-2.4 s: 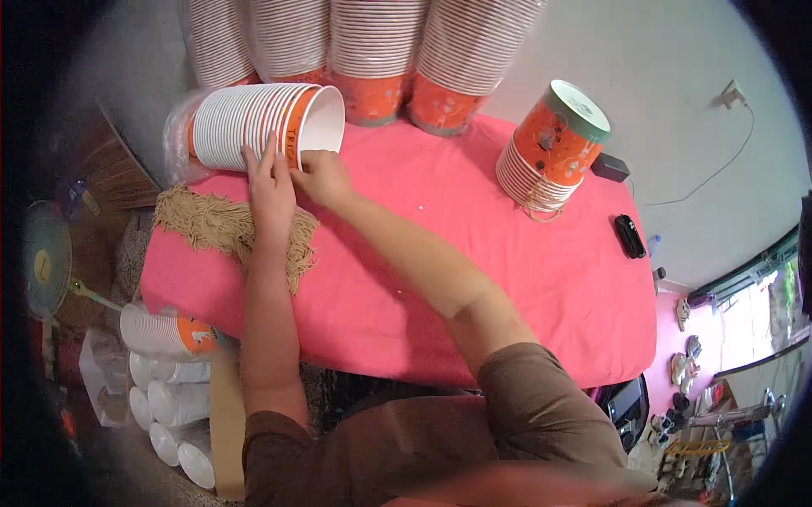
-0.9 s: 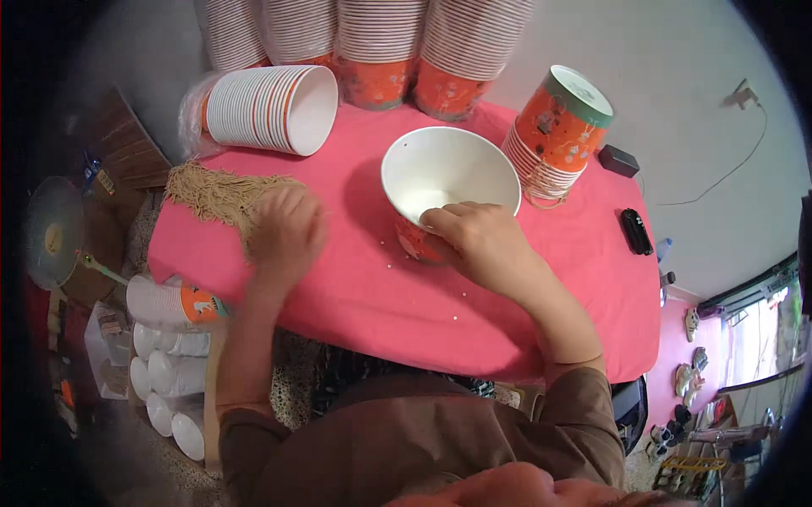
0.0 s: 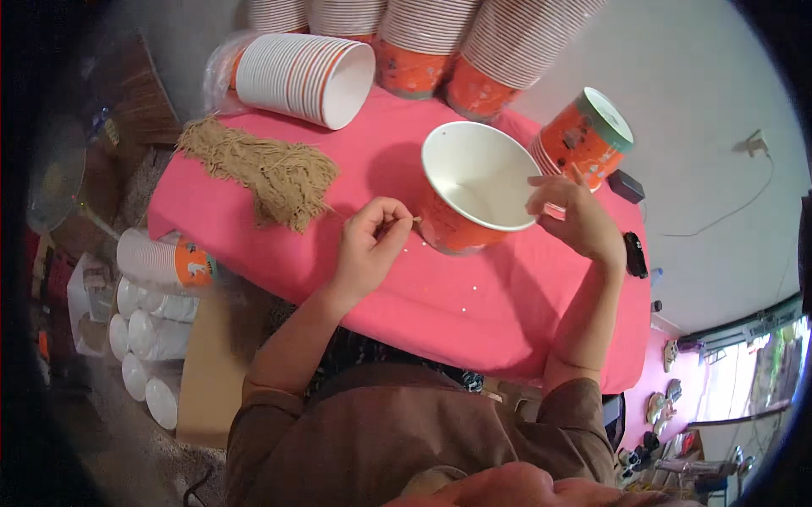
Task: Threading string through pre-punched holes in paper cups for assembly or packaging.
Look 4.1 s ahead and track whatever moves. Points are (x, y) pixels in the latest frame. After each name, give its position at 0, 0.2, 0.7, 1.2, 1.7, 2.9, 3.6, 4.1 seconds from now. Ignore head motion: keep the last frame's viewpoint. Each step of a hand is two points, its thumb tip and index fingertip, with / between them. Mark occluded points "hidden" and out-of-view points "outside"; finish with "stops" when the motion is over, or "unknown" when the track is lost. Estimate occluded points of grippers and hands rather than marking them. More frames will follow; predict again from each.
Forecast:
orange paper cup with white inside: (477, 188) (487, 176) (496, 178) (498, 179) (504, 185) (500, 192) stops
piece of tan string: (374, 221) (384, 227) (408, 210) (413, 208) (425, 205) (432, 183) (458, 211) (488, 198)
left hand: (407, 220)/(405, 221) (424, 231)/(422, 230) (446, 208)/(445, 206) (460, 208)/(458, 205) (467, 214)/(454, 197) (407, 190)/(423, 177) (437, 164)/(442, 161) (458, 181)/(467, 192)
right hand: (545, 227)/(540, 211) (487, 230)/(484, 210) (491, 218)/(488, 197) (490, 200)/(483, 193) (487, 201)/(485, 200) (507, 206)/(500, 199) (527, 200)/(525, 203) (593, 247)/(591, 253)

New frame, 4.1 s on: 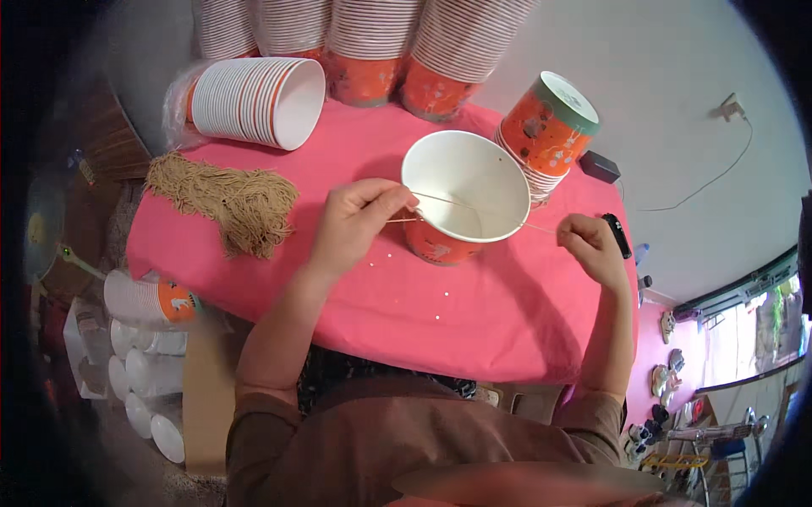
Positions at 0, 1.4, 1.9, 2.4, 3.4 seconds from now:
piece of tan string: (444, 202) (431, 217) (420, 191) (403, 207) (403, 211)
left hand: (406, 190)/(418, 200) (398, 191)/(418, 191) (428, 215)/(446, 229) (381, 189)/(407, 206) (394, 208)/(403, 205)
right hand: (564, 237)/(563, 243) (463, 207)/(459, 201) (427, 176)/(430, 171) (426, 210)/(421, 190) (416, 211)/(418, 203)

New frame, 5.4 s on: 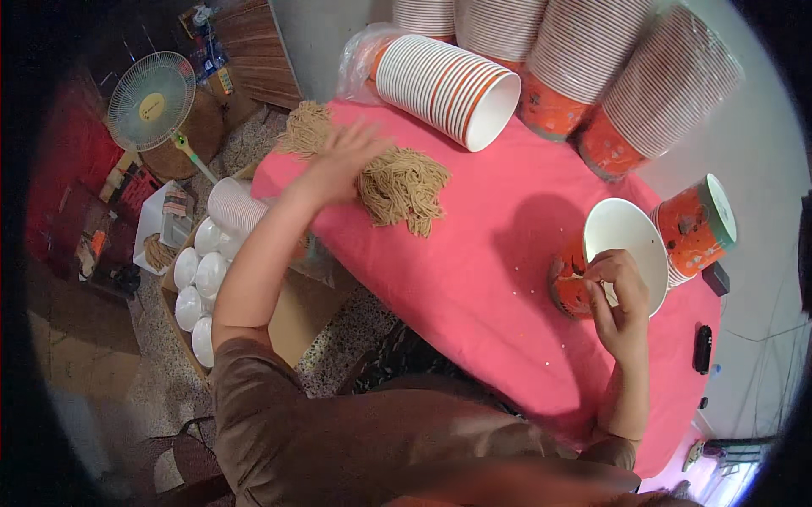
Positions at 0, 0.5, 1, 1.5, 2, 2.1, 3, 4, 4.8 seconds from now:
piece of tan string: hidden (578, 278) (579, 277) (590, 276) (591, 263) (592, 265) (591, 278) (586, 278) (582, 278)
bundle of tan strings: (363, 165) (366, 157) (369, 184) stops
left hand: (353, 172)/(383, 140) (390, 177)/(399, 145) (467, 277)/(487, 240) (577, 282)/(581, 265) (579, 267)/(582, 264) (581, 269)/(587, 263) (579, 277)/(585, 277) (576, 278)/(582, 274) (568, 274)/(572, 273)

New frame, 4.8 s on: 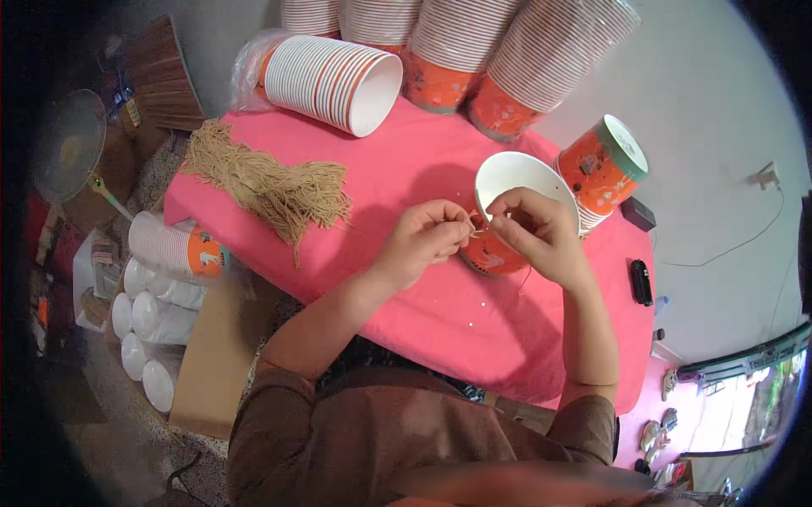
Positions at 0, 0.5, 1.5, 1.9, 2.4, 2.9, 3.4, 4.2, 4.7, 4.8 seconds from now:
piece of tan string: (480, 229) (469, 229) (481, 244) (484, 243) (485, 243) (477, 227) (478, 251) (478, 246) (482, 240) (482, 240)
left hand: (465, 228)/(469, 227) (459, 222)/(463, 221) (468, 232)/(473, 227) (469, 226)/(469, 228) (467, 233)/(467, 230) (465, 216)/(470, 219) (468, 217)/(473, 214) (471, 216)/(475, 219) (474, 214)/(479, 218) (477, 213)/(482, 216)
right hand: (497, 224)/(496, 223) (484, 234)/(487, 228) (486, 234)/(487, 226) (489, 228)/(489, 225) (487, 231)/(490, 221) (489, 227)/(490, 225) (486, 228)/(488, 218) (508, 209)/(507, 211) stops

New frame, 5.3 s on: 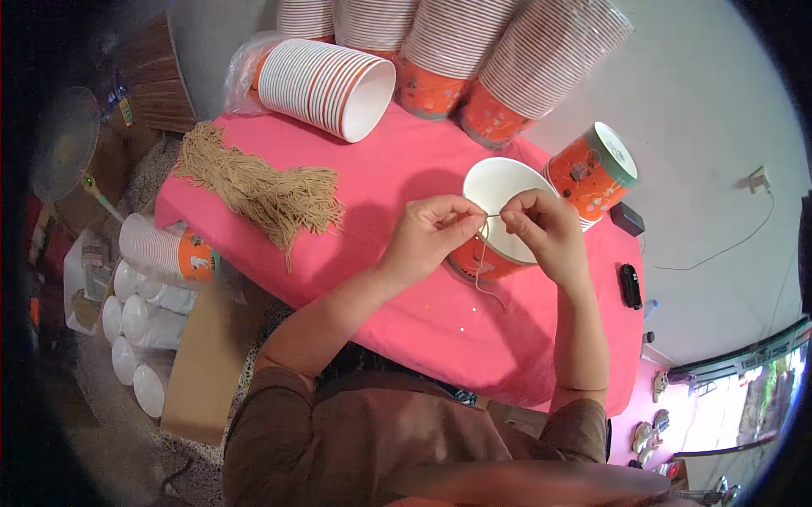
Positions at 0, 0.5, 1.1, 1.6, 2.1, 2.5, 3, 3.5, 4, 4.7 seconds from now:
orange paper cup with white inside: (505, 219) (505, 219) (505, 219) (505, 219) (505, 219) (505, 219) (505, 219) (505, 219) (505, 219) (511, 201)
piece of tan string: (483, 247) (471, 244) (478, 226) (480, 244) (504, 205) (508, 211) (488, 266) (465, 284) (445, 281) (530, 219)
left hand: (476, 219)/(482, 215) (452, 215)/(458, 217) (462, 221)/(464, 211) (465, 229)/(465, 222) (469, 235)/(465, 232) (479, 222)/(476, 222) (485, 244)/(493, 252) (478, 228)/(477, 237) (476, 214)/(469, 217) (411, 188)/(416, 189)
right hand: (506, 216)/(507, 218) (555, 194)/(550, 197) (495, 217)/(498, 212) (491, 229)/(491, 219) (528, 191)/(536, 177) (517, 208)/(524, 200) (503, 319)/(508, 309) (463, 343)/(466, 335) (444, 342)/(448, 335) (556, 219)/(558, 216)

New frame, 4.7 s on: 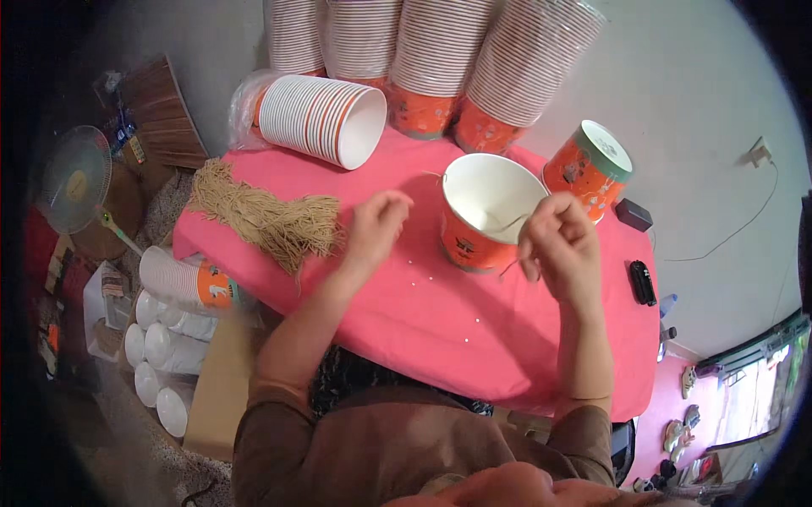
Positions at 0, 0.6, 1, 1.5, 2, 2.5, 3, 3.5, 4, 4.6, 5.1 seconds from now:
orange paper cup with white inside: (491, 210) (479, 216) (481, 218) (481, 218) (481, 218) (481, 218) (481, 218) (496, 210) (497, 210) (500, 213) (495, 229)
piece of tan string: (510, 226) (515, 184) (501, 195) (512, 197) (490, 205) (483, 203) (479, 209) (492, 201) (482, 198) (488, 199) (494, 212)
left hand: (406, 208)/(411, 209) (436, 207)/(437, 194) (481, 246)/(489, 237) (467, 226)/(485, 233) (455, 245)/(453, 245) (468, 238)/(469, 240) (463, 251)/(462, 237) (450, 281)/(463, 264) (444, 286)/(461, 268) (445, 284)/(464, 269) (452, 250)/(463, 234)
right hand: (536, 222)/(538, 220) (566, 197)/(557, 183) (549, 200)/(539, 187) (565, 189)/(555, 174) (539, 200)/(543, 174) (499, 236)/(490, 235) (507, 233)/(506, 236) (497, 269)/(500, 267) (496, 274)/(501, 269) (495, 277)/(498, 271) (491, 278)/(491, 265)

